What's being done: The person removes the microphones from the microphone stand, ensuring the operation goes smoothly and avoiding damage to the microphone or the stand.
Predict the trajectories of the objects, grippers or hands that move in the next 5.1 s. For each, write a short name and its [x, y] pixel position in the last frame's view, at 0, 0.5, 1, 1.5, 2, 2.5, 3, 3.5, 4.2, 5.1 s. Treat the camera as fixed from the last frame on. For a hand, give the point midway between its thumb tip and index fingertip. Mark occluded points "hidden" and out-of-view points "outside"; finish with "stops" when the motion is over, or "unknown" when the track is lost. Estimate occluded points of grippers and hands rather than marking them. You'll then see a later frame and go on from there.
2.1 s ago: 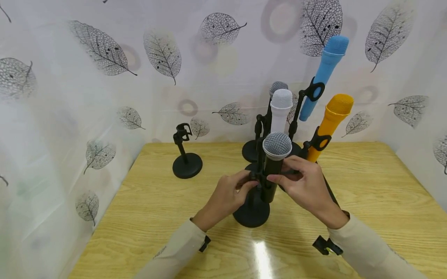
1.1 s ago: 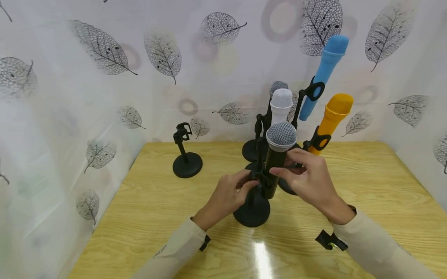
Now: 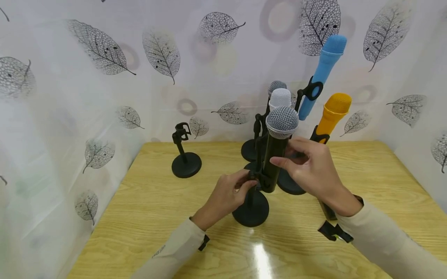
black microphone with silver mesh head: [275, 152] [276, 148] [278, 146] [281, 141] [286, 138] [289, 141] [290, 140] [294, 137] [339, 115] [351, 166]
black round-base microphone stand: [251, 201] [250, 201] [251, 201] [251, 201] [251, 202] [251, 203] [251, 204] [251, 204] [250, 204] [214, 198]
left hand: [257, 181] [257, 182] [257, 182] [257, 182] [257, 182] [258, 183] [258, 184] [258, 184] [256, 185] [214, 180]
right hand: [275, 161] [277, 157] [278, 153] [280, 146] [285, 143] [288, 145] [290, 144] [292, 139] [333, 122] [350, 162]

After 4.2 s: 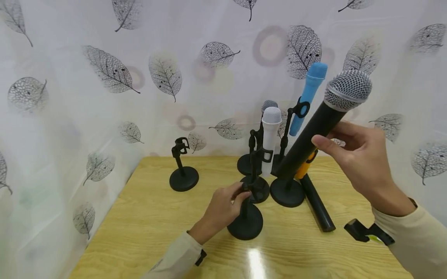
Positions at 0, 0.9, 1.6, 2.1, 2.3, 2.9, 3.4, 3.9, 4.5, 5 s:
black microphone with silver mesh head: [320, 126] hidden [348, 186] [342, 189] [339, 189] [332, 190] [332, 194] [331, 196] [333, 197] [336, 194]
black round-base microphone stand: [246, 212] [211, 206] [190, 199] [178, 197] [176, 195] [174, 192] stops
left hand: [251, 194] [211, 190] [185, 182] [172, 181] [169, 178] [166, 174] [166, 173] [163, 186] [202, 216] [238, 184]
right hand: [315, 133] [335, 170] [350, 177] [344, 180] [342, 181] [331, 183] [328, 186] [327, 187] [328, 186] [331, 181]

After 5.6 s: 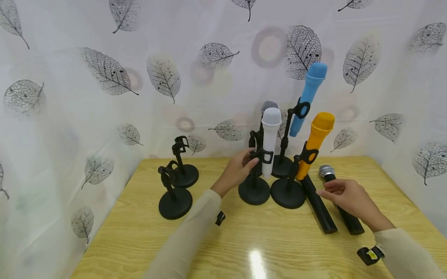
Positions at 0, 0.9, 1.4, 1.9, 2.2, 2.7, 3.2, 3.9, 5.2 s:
white microphone: [269, 142] [264, 147] [260, 152] [259, 156] [258, 160] stops
black round-base microphone stand: [254, 179] [250, 184] [246, 189] [245, 193] [244, 198] [243, 200] stops
left hand: [257, 154] [255, 161] [250, 167] [249, 171] [247, 176] [248, 177] [247, 178] stops
right hand: [321, 190] [297, 196] [289, 192] [281, 184] [273, 179] [261, 171] [254, 168] stops

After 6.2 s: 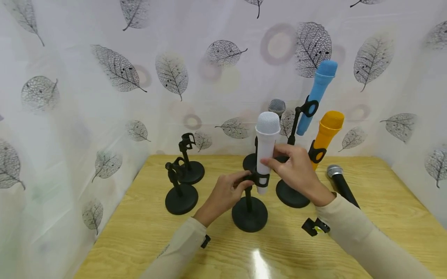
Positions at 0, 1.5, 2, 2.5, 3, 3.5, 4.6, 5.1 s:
white microphone: [265, 152] [306, 123] [324, 129] [346, 136] [354, 146] [353, 162] [336, 191] [335, 195]
black round-base microphone stand: [249, 202] [248, 203] [247, 201] [235, 187] [228, 178] [226, 174] [222, 164] [220, 160]
left hand: [253, 178] [253, 181] [250, 182] [235, 166] [227, 155] [226, 158] [220, 147] [217, 144]
right hand: [262, 158] [300, 125] [321, 130] [343, 136] [354, 143] [353, 157] [332, 182] [329, 191]

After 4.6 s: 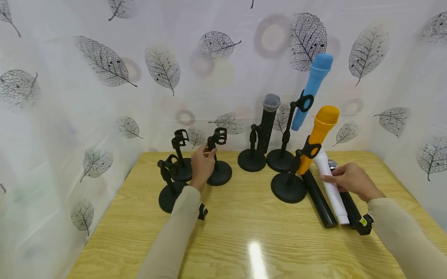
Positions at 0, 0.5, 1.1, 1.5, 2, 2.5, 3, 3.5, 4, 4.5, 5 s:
black microphone with gray mesh head: [267, 124] [267, 124] [267, 124] [267, 124] [267, 124] [267, 124] [267, 124] [267, 124] [264, 127] [262, 133] [260, 140]
black round-base microphone stand: [252, 150] [252, 150] [252, 150] [252, 150] [252, 150] [252, 150] [252, 150] [253, 150] [251, 154] [248, 162] [245, 170]
left hand: [214, 144] [211, 141] [209, 140] [210, 143] [219, 162] [241, 151] [250, 132] [255, 131] [253, 137] [251, 146] [248, 153]
right hand: [327, 178] [324, 186] [325, 189] [325, 189] [331, 184] [331, 187] [310, 191] [287, 205] [282, 205] [279, 202] [276, 196]

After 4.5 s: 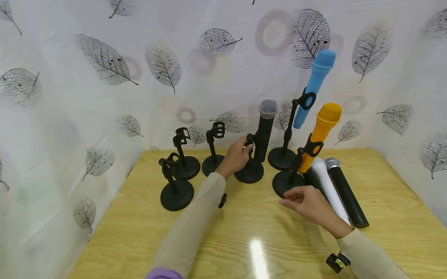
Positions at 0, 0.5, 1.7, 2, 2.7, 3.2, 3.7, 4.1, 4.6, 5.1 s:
black microphone with gray mesh head: [264, 131] [261, 139] [255, 159] [255, 162] [255, 165] [254, 165] [255, 163] [256, 160] [257, 156] [258, 151]
black round-base microphone stand: [249, 160] [246, 168] [240, 189] [239, 193] [238, 195] stops
left hand: [253, 145] [250, 152] [243, 174] [242, 177] stops
right hand: [281, 201] [278, 194] [262, 164] [256, 165] [252, 168] [252, 166] [253, 164] [255, 164] [256, 160] [257, 154]

